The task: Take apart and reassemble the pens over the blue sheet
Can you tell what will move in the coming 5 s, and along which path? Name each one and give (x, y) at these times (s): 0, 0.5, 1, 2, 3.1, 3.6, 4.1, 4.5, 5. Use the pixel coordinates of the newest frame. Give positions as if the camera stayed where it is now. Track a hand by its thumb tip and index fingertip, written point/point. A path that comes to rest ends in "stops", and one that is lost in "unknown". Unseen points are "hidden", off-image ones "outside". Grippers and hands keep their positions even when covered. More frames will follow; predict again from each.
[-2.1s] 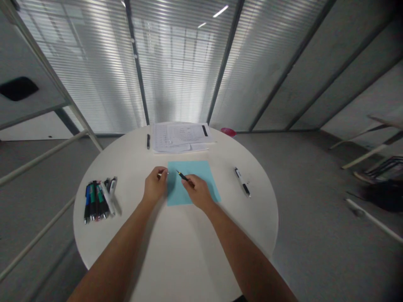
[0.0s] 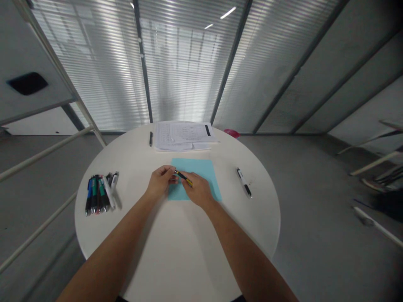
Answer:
left hand: (176, 168)/(176, 170) (179, 171)/(178, 170) (180, 172)/(179, 171) (180, 173)/(181, 172) (180, 174)/(181, 172) (182, 173)/(185, 173) (180, 173)/(179, 171) (174, 169)/(174, 166) (172, 168)/(173, 165)
right hand: (183, 180)/(179, 172) (184, 179)/(180, 172) (185, 180)/(185, 174) (186, 180)/(185, 180) (187, 178)/(181, 177) (183, 181)/(184, 177) (186, 177)/(185, 182) (184, 178)/(183, 177) (185, 177)/(184, 181)

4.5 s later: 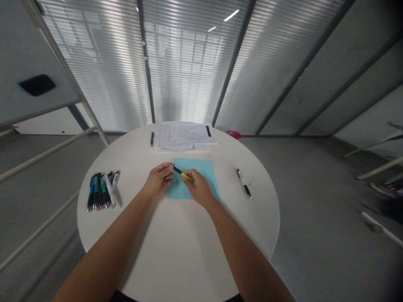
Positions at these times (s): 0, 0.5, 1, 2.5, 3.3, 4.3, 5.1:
yellow and black pen: (182, 174) (180, 173) (180, 173) (181, 173) (181, 174) (195, 167) (232, 173)
left hand: (174, 168)/(174, 165) (172, 167)/(173, 164) (171, 166)/(171, 163) (172, 165)/(172, 163) (170, 165)/(172, 164) (181, 177)/(180, 175) (175, 180)/(179, 178)
right hand: (184, 178)/(183, 176) (185, 176)/(183, 180) (187, 175)/(184, 181) (186, 175)/(185, 176) (183, 177)/(183, 175) (200, 165)/(196, 163) (233, 176)/(235, 175)

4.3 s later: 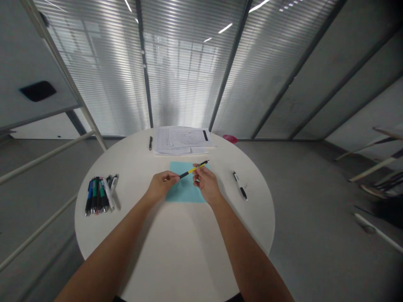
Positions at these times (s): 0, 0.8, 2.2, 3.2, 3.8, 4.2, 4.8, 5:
yellow and black pen: (192, 170) (228, 175) (237, 175) (237, 182) stops
white pen: (108, 194) (108, 194) (108, 194) (110, 195) (118, 195) (122, 197) (172, 179) (182, 180)
left hand: (179, 180)/(178, 179) (173, 184)/(177, 182) (172, 183)/(176, 181) (144, 174)/(140, 175) (145, 172)/(142, 174) (143, 175)/(142, 171) (174, 179)/(179, 173) (181, 184)/(186, 178)
right hand: (197, 168)/(193, 166) (229, 179)/(232, 178) (239, 182)/(235, 178) (197, 179)/(196, 179) (198, 178)/(196, 179) (197, 178)/(196, 179) (188, 177)/(186, 179) (185, 179)/(184, 180)

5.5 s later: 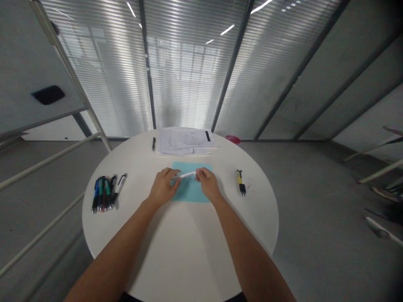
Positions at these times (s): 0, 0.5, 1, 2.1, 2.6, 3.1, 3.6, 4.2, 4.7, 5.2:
left hand: (180, 179)/(182, 173) (171, 169)/(171, 168) (170, 168)/(170, 168) (169, 167)/(169, 167) (168, 166)/(168, 167) (169, 168)/(169, 168) (168, 167)/(168, 167) (170, 169)/(170, 167) stops
right hand: (198, 169)/(196, 177) (204, 167)/(202, 174) (205, 165)/(204, 177) (201, 166)/(201, 174) (200, 167)/(199, 171) (200, 168)/(200, 168) (199, 168)/(200, 167) (201, 166)/(201, 167) (199, 167)/(196, 169) (200, 166)/(195, 170)

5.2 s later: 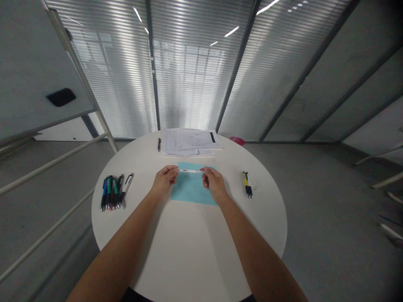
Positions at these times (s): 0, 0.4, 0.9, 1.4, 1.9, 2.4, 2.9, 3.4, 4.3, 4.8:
left hand: (178, 170)/(177, 169) (179, 170)/(178, 172) (177, 167)/(175, 174) (175, 167)/(171, 175) (178, 169)/(177, 171) (176, 168)/(176, 171) (175, 166)/(172, 174) stops
right hand: (206, 167)/(201, 171) (206, 167)/(201, 170) (202, 170)/(201, 167) (200, 172)/(197, 171) (201, 170)/(197, 176) (201, 170)/(197, 176) (199, 173)/(197, 173) (202, 170)/(197, 173) (198, 174)/(196, 173) (197, 178)/(197, 170)

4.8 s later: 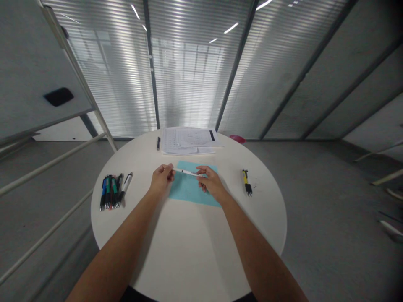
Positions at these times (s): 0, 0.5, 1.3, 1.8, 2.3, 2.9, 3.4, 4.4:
white pen: (190, 173) (190, 173) (190, 175) (193, 173) (204, 168) (204, 171) (203, 173) (201, 174)
thin pen ink refill: hidden hidden hidden hidden (184, 167) (183, 169) (186, 172) (193, 168)
right hand: (197, 177)/(196, 169) (195, 177)/(196, 170) (198, 172)/(196, 171) (197, 177)/(198, 171) (209, 168)/(210, 164) (207, 173)/(206, 165) (207, 176)/(204, 174) (202, 174)/(201, 174)

